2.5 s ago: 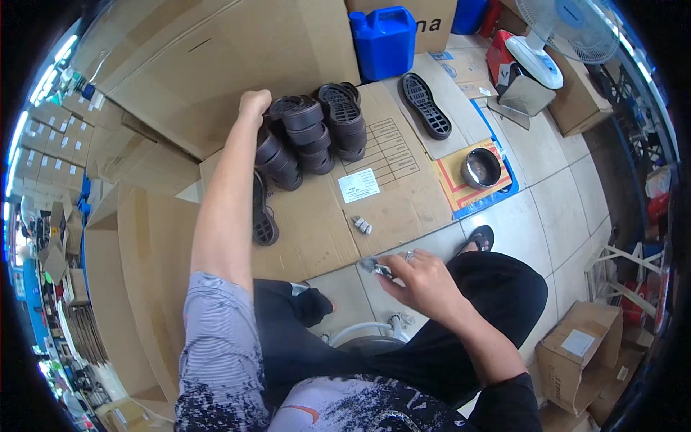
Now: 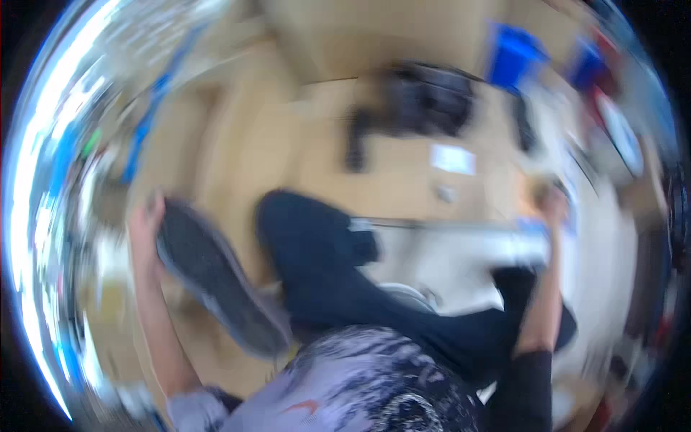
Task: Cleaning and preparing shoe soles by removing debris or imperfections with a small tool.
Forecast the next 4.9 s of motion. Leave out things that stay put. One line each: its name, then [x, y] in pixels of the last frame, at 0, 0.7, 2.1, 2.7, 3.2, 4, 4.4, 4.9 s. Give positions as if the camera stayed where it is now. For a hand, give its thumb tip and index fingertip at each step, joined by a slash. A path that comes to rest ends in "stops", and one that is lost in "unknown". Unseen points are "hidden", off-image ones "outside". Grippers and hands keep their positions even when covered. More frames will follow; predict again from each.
small metal clip with grey swab: hidden [552, 202] [429, 166] [405, 165] [359, 242] [410, 150] [420, 161] [374, 237]
dark shoe sole with grid pattern: [219, 275] [364, 244] [394, 213] [388, 213] [352, 172] [375, 215] [371, 208] [347, 161]
left hand: [141, 207]/[147, 201] [350, 240]/[387, 251] [375, 201]/[413, 209] [370, 202]/[405, 213] [320, 163]/[388, 166] [349, 194]/[409, 222] [346, 192]/[403, 216] [314, 155]/[376, 155]
right hand: [583, 205]/[584, 197] [552, 203]/[557, 205] [440, 161]/[427, 169] [415, 172]/[409, 181] [364, 255]/[373, 247] [433, 170]/[436, 163] [439, 185]/[442, 181] [393, 260]/[394, 248]

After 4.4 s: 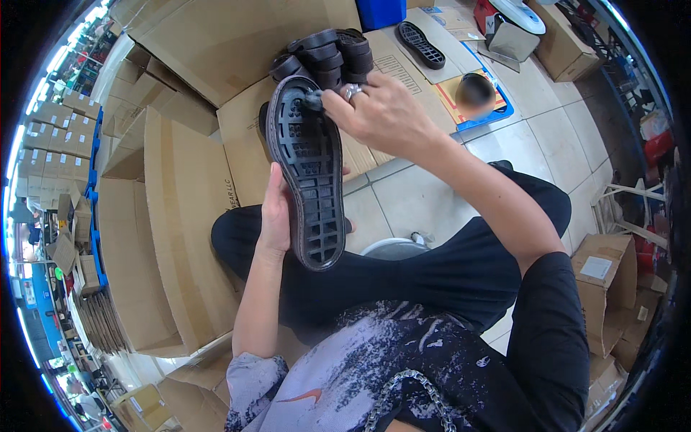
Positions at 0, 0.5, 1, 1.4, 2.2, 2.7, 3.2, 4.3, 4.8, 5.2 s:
small metal clip with grey swab: [315, 99] [317, 188] [302, 196] [289, 163] [330, 137] [459, 98] [474, 100] hidden hidden hidden
dark shoe sole with grid pattern: [308, 173] [266, 146] [261, 150] [287, 157] [315, 144] [396, 111] [398, 50] stops
left hand: [271, 160]/[332, 156] [231, 145]/[283, 121] [225, 161]/[266, 125] [251, 152]/[296, 139] [279, 132]/[323, 126] [379, 91]/[403, 104] [383, 36]/[388, 48] [214, 392]/[222, 393] [268, 328]/[275, 334] [280, 368]/[273, 361]
right hand: [342, 109]/[342, 103] [346, 199]/[340, 188] [309, 196]/[319, 201] [302, 178]/[306, 168] [343, 151]/[343, 137] [460, 110]/[466, 99] [479, 111]/[483, 95] [406, 68]/[412, 72] [393, 84]/[404, 86] [387, 103]/[395, 106]

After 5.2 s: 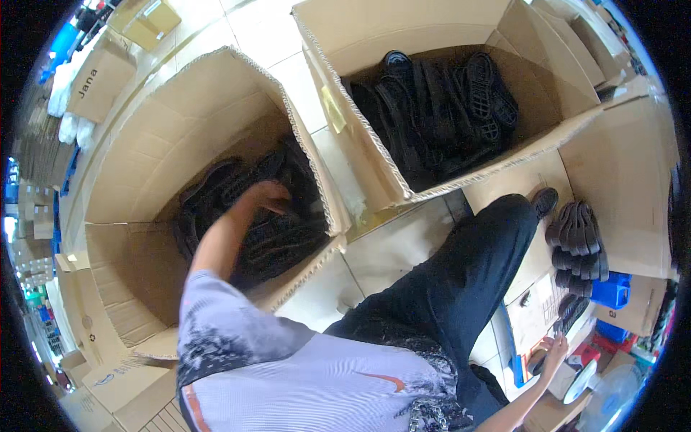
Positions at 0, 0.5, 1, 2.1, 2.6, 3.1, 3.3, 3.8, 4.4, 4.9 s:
small metal clip with grey swab: hidden [561, 341] [564, 354] [580, 328] [577, 318] [521, 349] [552, 349] [594, 338] [557, 336] [520, 344]
dark shoe sole with grid pattern: [297, 194] [128, 72] [499, 326] [542, 334] [552, 327] [577, 314] [569, 321] [553, 340] [568, 329] [578, 310]
right hand: [560, 333]/[555, 334] [561, 350]/[556, 348] [563, 362]/[558, 358] [578, 336]/[571, 324] [571, 331]/[563, 322] [516, 359]/[516, 358] [541, 364]/[546, 362] [581, 354]/[592, 353] [542, 355]/[553, 348] [516, 354]/[516, 350]

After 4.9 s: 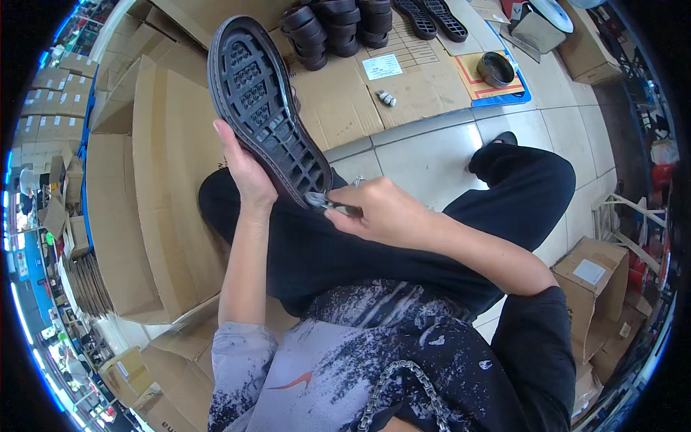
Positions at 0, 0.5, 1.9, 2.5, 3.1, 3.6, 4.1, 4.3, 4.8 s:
small metal clip with grey swab: [323, 202] [291, 146] [498, 55] [506, 63] [493, 64] [486, 62] [465, 28] [443, 26] hidden
dark shoe sole with grid pattern: [267, 113] [286, 123] [418, 72] [431, 22] outside outside stops
left hand: [210, 123]/[262, 88] [234, 114]/[298, 90] [391, 58]/[413, 72] [402, 20]/[416, 27] outside outside [65, 259]/[76, 283] [175, 368]/[187, 382] [274, 324]/[267, 330]
right hand: [337, 209]/[340, 201] [330, 166]/[313, 142] [504, 70]/[507, 58] [512, 77]/[515, 63] [501, 79]/[503, 63] [494, 79]/[496, 61] [471, 38]/[470, 34] [446, 32]/[447, 27] [427, 32]/[434, 29]

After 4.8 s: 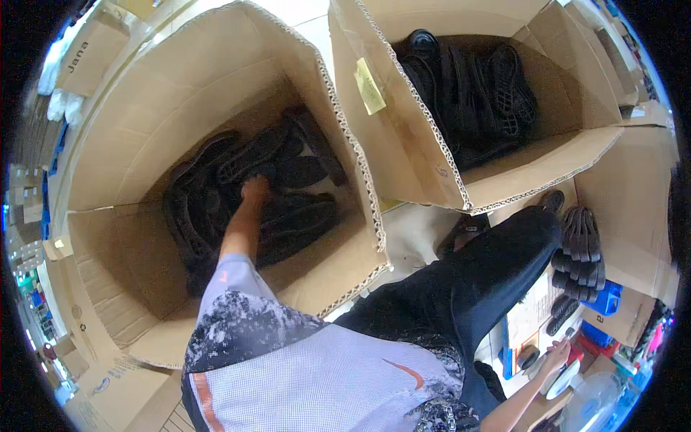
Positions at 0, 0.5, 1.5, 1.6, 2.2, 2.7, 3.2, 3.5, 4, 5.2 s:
small metal clip with grey swab: hidden hidden [522, 356] [524, 356] [539, 365] [597, 334] [602, 333] [593, 322] [549, 348] [592, 334]
dark shoe sole with grid pattern: hidden hidden [582, 279] [580, 280] [583, 313] [567, 313] [566, 317] [575, 310] [588, 301] [572, 318]
left hand: [275, 192]/[260, 179] [334, 207]/[337, 182] [610, 266]/[584, 272] [612, 267]/[583, 275] [601, 293]/[586, 313] [584, 299]/[568, 307] [580, 303]/[571, 312] [593, 290]/[575, 309] [607, 283]/[594, 301] [592, 301]/[570, 318]
right hand: [567, 339]/[565, 337] [546, 358]/[542, 359] [521, 358]/[519, 361] [522, 356]/[520, 359] [537, 368]/[537, 363] [594, 341]/[590, 331] [601, 338]/[597, 327] [588, 332]/[582, 325] [543, 355]/[547, 352] [579, 347]/[582, 347]

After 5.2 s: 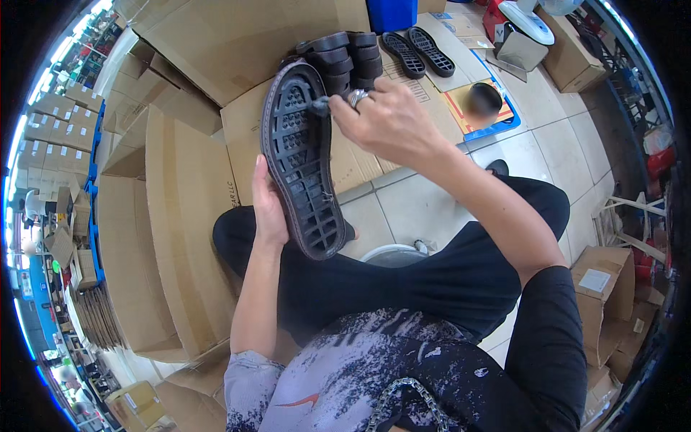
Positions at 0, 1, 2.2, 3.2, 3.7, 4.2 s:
small metal clip with grey swab: [322, 105] [310, 207] [330, 163] [485, 83] [473, 85] [469, 83]
dark shoe sole with grid pattern: [302, 162] [276, 148] [319, 157] [330, 73] [282, 66] [290, 62]
left hand: [255, 158]/[316, 151] [235, 157]/[282, 130] [281, 144]/[325, 137] [304, 70]/[327, 75] [265, 58]/[273, 64] [260, 57]/[272, 81]
right hand: [355, 118]/[355, 110] [325, 213]/[328, 204] [348, 179]/[346, 171] [490, 93]/[494, 82] [477, 95]/[480, 83] [470, 91]/[473, 81]

